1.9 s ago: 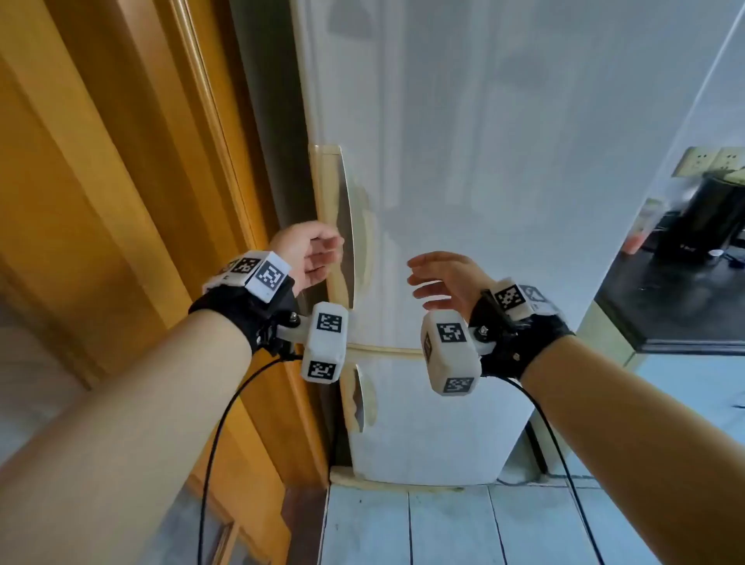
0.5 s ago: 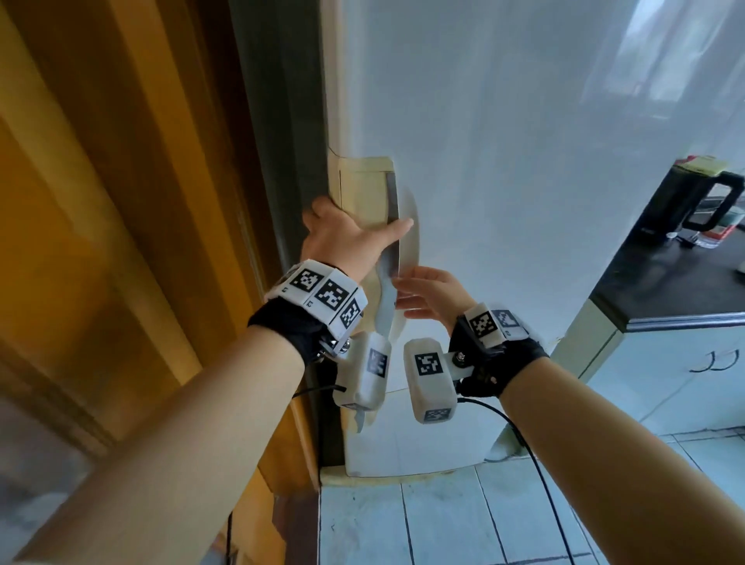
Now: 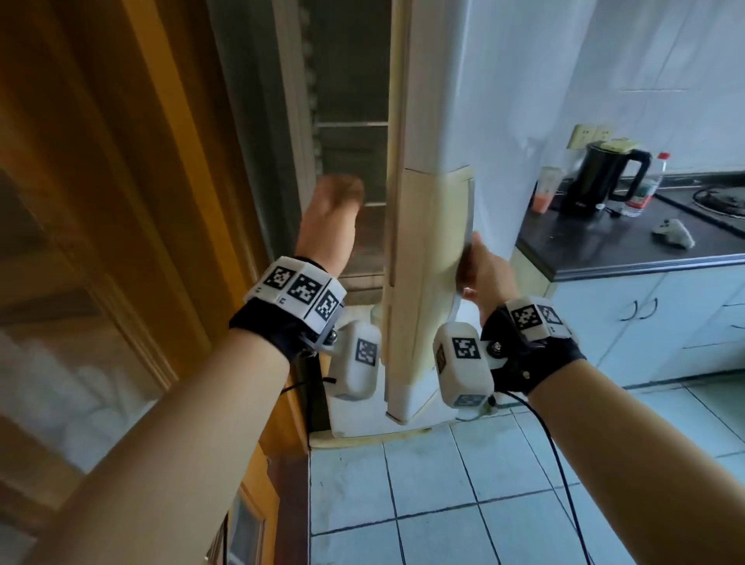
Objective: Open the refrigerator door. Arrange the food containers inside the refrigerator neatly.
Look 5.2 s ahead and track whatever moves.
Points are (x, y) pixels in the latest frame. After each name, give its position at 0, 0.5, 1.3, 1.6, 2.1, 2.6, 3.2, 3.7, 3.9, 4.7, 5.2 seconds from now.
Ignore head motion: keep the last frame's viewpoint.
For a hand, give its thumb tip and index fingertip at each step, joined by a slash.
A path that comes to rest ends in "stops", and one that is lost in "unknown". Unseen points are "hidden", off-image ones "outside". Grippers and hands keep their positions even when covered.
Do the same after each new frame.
white upper refrigerator door: (489, 175) (674, 215) (633, 140) stops
clear blue-lidded container with yellow food: hidden (431, 73) (431, 73) (431, 73) (431, 73) (427, 62) (400, 39) (378, 30) (374, 45) (368, 81) (360, 81)
left hand: (367, 180)/(373, 184) (682, 222)/(652, 199) (504, 160)/(520, 151) (409, 81)/(416, 70) (412, 46)/(413, 37) (420, 44)/(411, 27) (389, 25)/(364, 3) (373, 48)/(352, 33) (358, 49)/(333, 26) (352, 76)/(354, 64) (416, 61)/(411, 67)
right hand: (468, 232)/(452, 261) outside (514, 227)/(508, 228) (442, 116)/(439, 111) (457, 62)/(460, 55) (436, 51)/(448, 35) (399, 48)/(428, 27) (388, 25)/(399, 51) (395, 45)/(401, 55) (386, 86)/(388, 93) (443, 80)/(443, 86)

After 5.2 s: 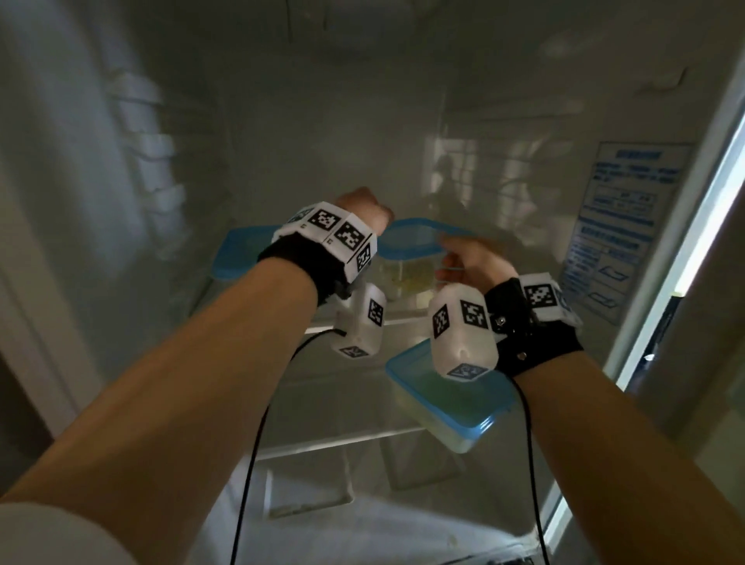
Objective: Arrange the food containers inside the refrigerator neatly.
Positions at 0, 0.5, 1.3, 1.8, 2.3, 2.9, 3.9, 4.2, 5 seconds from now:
clear blue-lidded container with yellow food: (247, 256) (247, 256) (247, 256) (247, 256) (247, 256) (247, 256) (282, 272) (278, 272) (251, 501)
clear blue-lidded container with yellow food: (417, 254) (414, 255) (397, 409) (312, 406) (293, 389) (281, 391) (278, 439) stops
left hand: (385, 210)/(377, 214) (388, 224)/(369, 219) (304, 363)/(302, 368) (271, 404)/(268, 371) (248, 399)/(264, 372) (276, 387)/(280, 366) (239, 244)/(214, 228) (233, 258)/(232, 240) (201, 476)/(191, 484)
right hand: (436, 240)/(439, 253) (429, 244)/(435, 263) (459, 358)/(483, 397) (352, 393)/(360, 411) (328, 395)/(329, 371) (300, 404)/(313, 379) (315, 250)/(327, 233) (314, 252)/(312, 233) (337, 451)/(331, 431)

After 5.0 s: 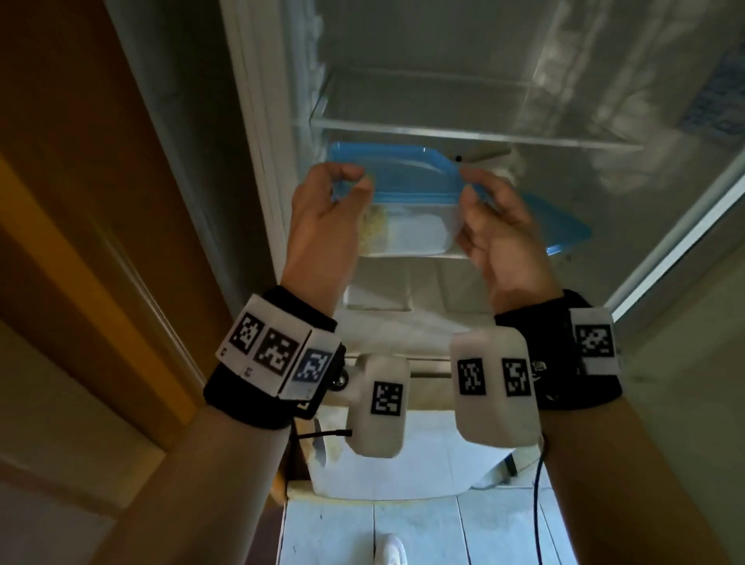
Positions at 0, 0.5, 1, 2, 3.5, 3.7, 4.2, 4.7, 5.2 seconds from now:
clear blue-lidded container with yellow food: (402, 199) (384, 174) (371, 170) (373, 166) (373, 166) (377, 165) stops
shallow blue-lidded container with pale green food: (556, 227) (556, 227) (556, 227) (556, 227) (466, 204) (452, 204) (450, 206) stops
left hand: (366, 180)/(367, 172) (350, 171)/(352, 158) (333, 165)/(343, 161) (499, 225)/(489, 211) (412, 157)/(420, 153) (414, 175)/(400, 164) stops
right hand: (458, 192)/(459, 172) (416, 180)/(422, 169) (398, 179)/(406, 169) (575, 231)/(597, 217) (485, 214)/(502, 204) (471, 215)/(484, 206) (480, 220)/(479, 206) (486, 216)/(485, 203) (488, 211)/(482, 203)

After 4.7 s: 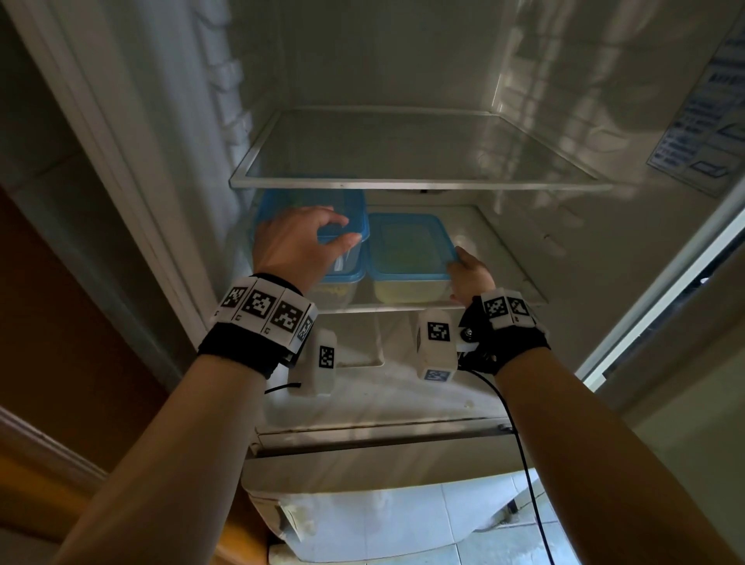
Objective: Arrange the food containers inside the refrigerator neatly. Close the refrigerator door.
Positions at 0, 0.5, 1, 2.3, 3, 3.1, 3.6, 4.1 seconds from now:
white upper refrigerator door: (687, 390) (687, 390) (687, 390) outside outside outside (467, 334) (468, 262)
left hand: (358, 228)/(347, 215) (356, 229)/(347, 216) (342, 242)/(352, 231) unknown

